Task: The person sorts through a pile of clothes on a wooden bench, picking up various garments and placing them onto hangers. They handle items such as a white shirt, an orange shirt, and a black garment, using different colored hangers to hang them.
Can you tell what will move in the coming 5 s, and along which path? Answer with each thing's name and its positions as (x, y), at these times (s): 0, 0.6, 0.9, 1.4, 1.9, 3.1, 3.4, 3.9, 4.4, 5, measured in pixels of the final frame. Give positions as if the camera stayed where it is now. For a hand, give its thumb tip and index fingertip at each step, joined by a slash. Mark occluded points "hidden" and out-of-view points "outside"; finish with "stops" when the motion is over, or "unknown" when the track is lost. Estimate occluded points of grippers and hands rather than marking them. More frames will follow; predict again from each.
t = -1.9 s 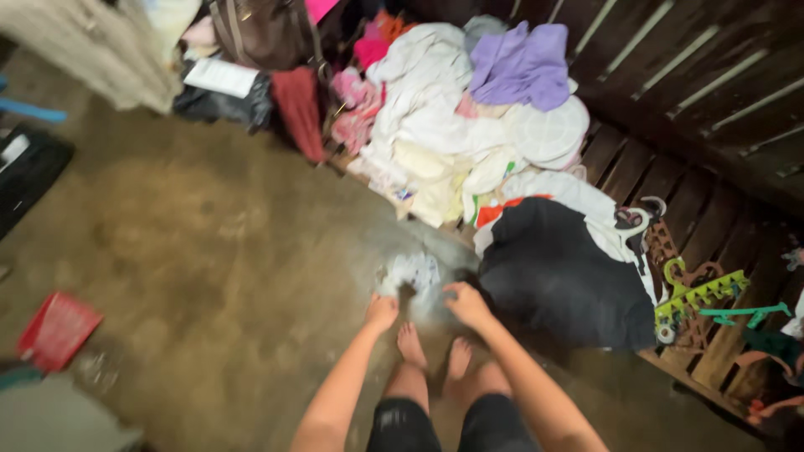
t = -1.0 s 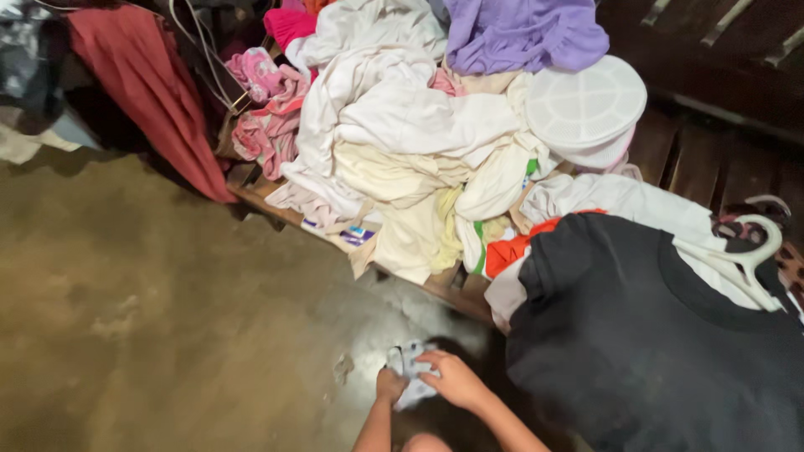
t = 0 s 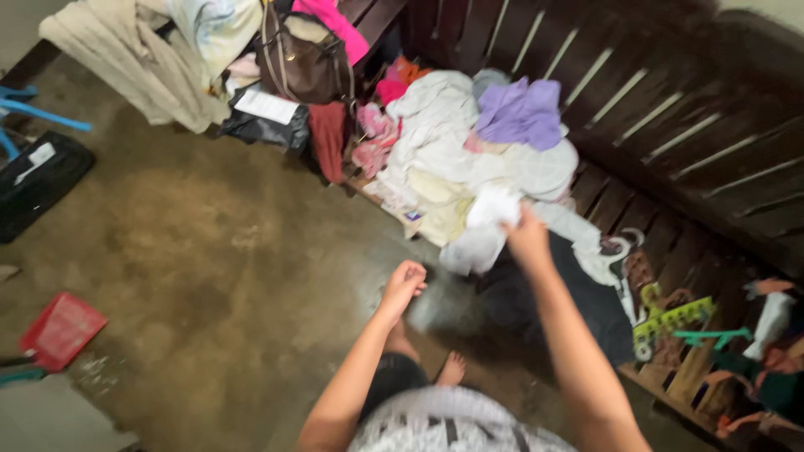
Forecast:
white cloth with blue squares: (484, 226) (472, 201) (476, 220) (476, 220) (476, 220) (476, 220) (476, 220) (476, 220) (476, 220) hidden
black plastic hanger: hidden hidden (338, 67) (340, 75) (461, 76) (496, 62) outside (560, 65) (568, 124) (577, 145)
orange T-shirt with silver logo: (402, 72) (402, 72) (402, 72) (402, 72) (402, 72) (423, 20) (448, 30) (490, 101) (500, 162) (533, 211)
left hand: (422, 273)/(423, 271) (363, 114)/(359, 111) (345, 88)/(327, 99) (338, 96)/(329, 96) (468, 173)/(469, 157) (422, 48)/(426, 40) (470, 51)/(479, 45) (471, 153)/(462, 121) (442, 158)/(450, 145) (457, 167)/(473, 150)
right hand: (500, 221)/(509, 203) (490, 204)/(490, 188) (486, 205)/(482, 192) (488, 191)/(486, 179) (464, 106)/(470, 85) (482, 79)/(492, 75) (480, 69)/(502, 43) (519, 82)/(536, 87) (546, 166)/(553, 167) (540, 198)/(553, 196)

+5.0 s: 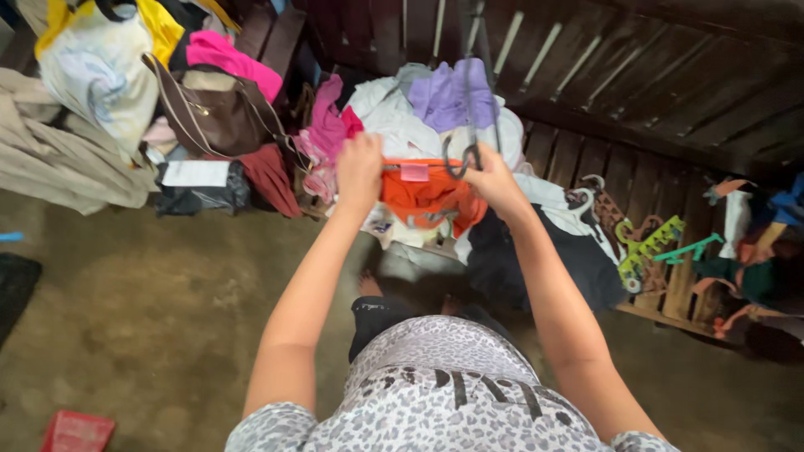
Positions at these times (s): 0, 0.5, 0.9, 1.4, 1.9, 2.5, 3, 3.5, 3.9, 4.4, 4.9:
black plastic hanger: (477, 107) (441, 169) (475, 124) (492, 125) (479, 134) (447, 174) (448, 159) (442, 172) (438, 202) (512, 194) (572, 232)
orange T-shirt with silver logo: (427, 195) (424, 216) (415, 222) (430, 218) (419, 216) (429, 214) (433, 203) (414, 204) (430, 228) (497, 236) (565, 247)
left hand: (369, 163)/(379, 141) (390, 172)/(392, 167) (351, 178)/(346, 159) (427, 170)/(427, 173) (427, 180)/(429, 172) (324, 191)/(318, 194) (359, 184)/(345, 185) (312, 191)/(297, 182) (417, 208)/(413, 198) (440, 212)/(439, 197) (490, 230)/(492, 223)
right hand: (459, 171)/(471, 165) (462, 219)/(467, 208) (472, 196)/(482, 184) (522, 162)/(507, 168) (527, 149)/(484, 174) (444, 183)/(454, 175) (454, 171)/(458, 173) (454, 181)/(457, 187) (435, 218)/(446, 222) (546, 207)/(545, 191) (602, 248)/(604, 242)

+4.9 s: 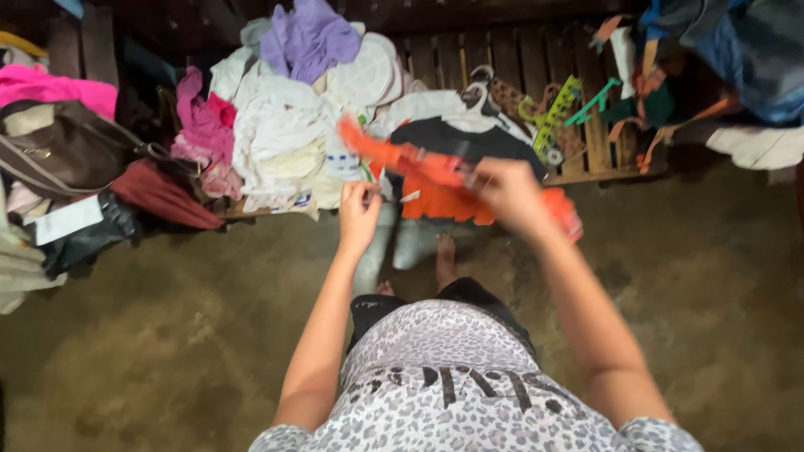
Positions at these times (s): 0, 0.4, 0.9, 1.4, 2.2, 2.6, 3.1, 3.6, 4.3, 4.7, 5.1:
black plastic hanger: (462, 169) (472, 149) (450, 114) stops
orange T-shirt with silver logo: (452, 188) (455, 185) (431, 149) stops
left hand: (377, 197)/(376, 190) (396, 192)/(395, 188) (378, 190)/(374, 183) (263, 236)/(247, 226) (83, 246)/(72, 241) (28, 220)/(13, 214) outside outside outside outside outside
right hand: (471, 182)/(471, 175) (490, 138)/(488, 131) (429, 159)/(425, 144) (294, 204)/(281, 192) (112, 216)/(94, 206) (28, 176)/(14, 168) outside outside outside outside outside

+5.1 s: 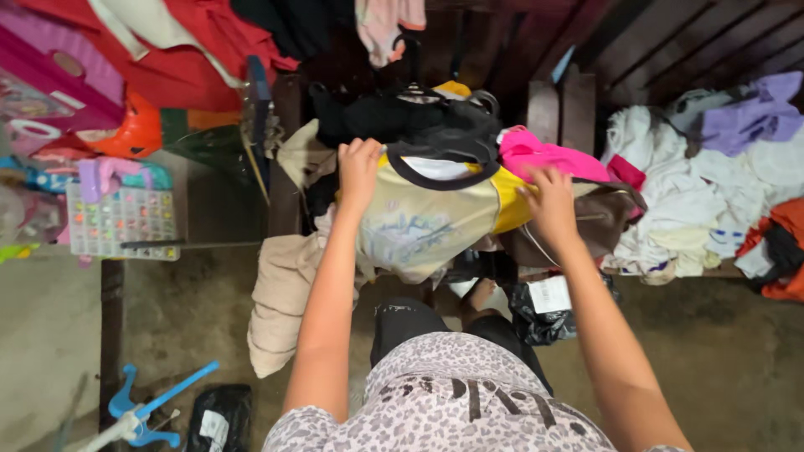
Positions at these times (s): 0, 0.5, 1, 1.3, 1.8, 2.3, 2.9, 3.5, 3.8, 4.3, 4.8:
white T-shirt with yellow sleeves: (427, 216) (432, 230) (416, 248) (435, 235) (391, 209) (390, 203) (414, 223) stops
black plastic hanger: (452, 151) (501, 176) (739, 142) (689, 178) stops
black garment: (421, 126) (421, 126) (421, 126) (421, 126) (421, 126) (449, 135) (429, 130) (420, 150) (440, 148) (485, 157) (485, 157)
black plastic hanger: hidden hidden hidden hidden hidden hidden (457, 133) (583, 107) (539, 127) (649, 132) (712, 122)
left hand: (380, 150)/(381, 148) (401, 147)/(403, 147) (414, 169)/(414, 183) (409, 161)/(410, 179) (360, 134)/(358, 139) (361, 169)/(353, 155) (370, 121)/(372, 112) (379, 185)/(375, 187) (458, 186)/(447, 161) (552, 204)/(592, 206) (458, 161)/(482, 152)
right hand: (521, 188)/(526, 168) (495, 188)/(494, 180) (721, 163)/(720, 159) (600, 182)/(606, 162) (446, 129)/(439, 110) (411, 119)/(412, 102) (497, 144)/(495, 131) (537, 128)/(535, 124) (508, 131)/(513, 129) (591, 130)/(599, 122) (664, 132)/(655, 123)

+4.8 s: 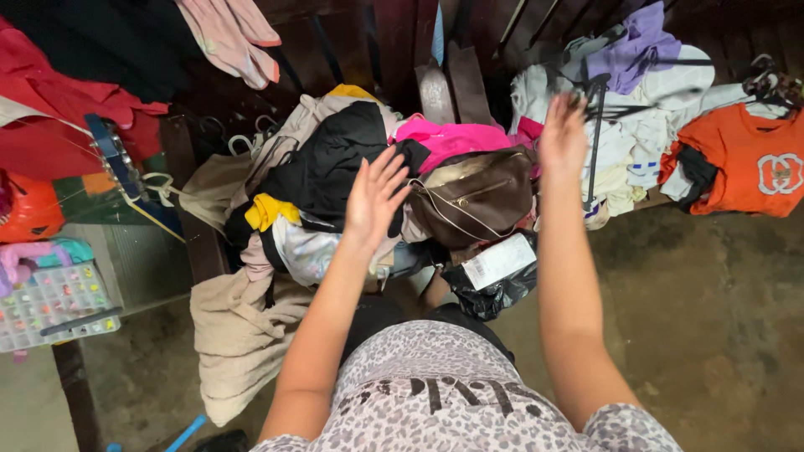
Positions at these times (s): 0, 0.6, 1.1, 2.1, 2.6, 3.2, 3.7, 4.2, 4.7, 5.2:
white T-shirt with yellow sleeves: (301, 245) (364, 236) (364, 238) (376, 264) stops
black garment: (337, 166) (337, 166) (337, 166) (362, 193) (351, 221) (386, 256) stops
black plastic hanger: (622, 85) (641, 141) stops
pale pink garment: (299, 126) (299, 126) (330, 127) (318, 155) (347, 193) (347, 193) (347, 193) (356, 152) (350, 166) (348, 162)
black plastic hanger: hidden hidden hidden (421, 138) (545, 116) (622, 160) (634, 115) stops
left hand: (363, 162)/(392, 149) (330, 208)/(327, 204) (322, 216)/(318, 211) (347, 204)/(317, 168) (407, 215)/(397, 195) (607, 225)/(626, 168) (462, 197)/(458, 175) (297, 181)/(292, 172) (313, 179)/(297, 163) (310, 175)/(296, 167)
right hand: (580, 103)/(570, 95) (378, 145)/(372, 139) (356, 165)/(349, 155) (411, 139)/(414, 144) (572, 162)/(564, 146) (668, 207)/(659, 193) (526, 169)/(516, 153) (360, 173)/(347, 156) (360, 195)/(355, 188) (362, 193)/(354, 186)

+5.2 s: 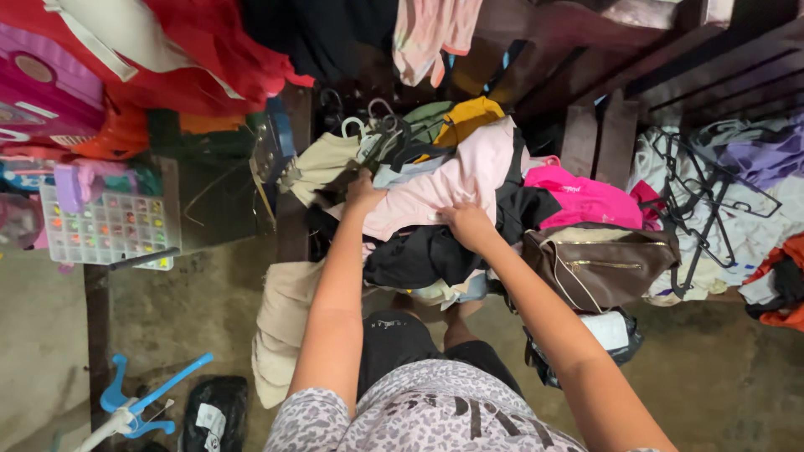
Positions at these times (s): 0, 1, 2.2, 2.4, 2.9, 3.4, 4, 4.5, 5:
pale pink garment: (446, 188) (500, 243) (510, 249) stops
light blue-grey garment: (404, 173) (486, 203) (505, 203) (505, 203) (474, 177) (499, 178) (499, 211) stops
black plastic hanger: (408, 144) (606, 159) outside stops
mustard yellow garment: (469, 119) (469, 119) (469, 119) (469, 119) (469, 119) (451, 196) (485, 166) (462, 189) (526, 206)
black plastic hanger: hidden hidden hidden hidden (424, 136) (424, 136) (454, 179) (612, 143) (658, 215)
left hand: (389, 185)/(374, 172) (435, 246)/(434, 229) (570, 260)/(573, 248) (451, 199)/(454, 192) (425, 202)/(411, 188) (447, 230)/(436, 228) (429, 221)/(431, 217) (396, 245)/(394, 232) (592, 267)/(566, 232)
right hand: (448, 220)/(439, 210) (655, 174)/(656, 174) (612, 258)/(605, 243) (533, 221)/(527, 209) (471, 219)/(461, 207) (473, 215)/(460, 206) (462, 212)/(446, 196) (648, 161)/(635, 165) (690, 248)/(679, 252)

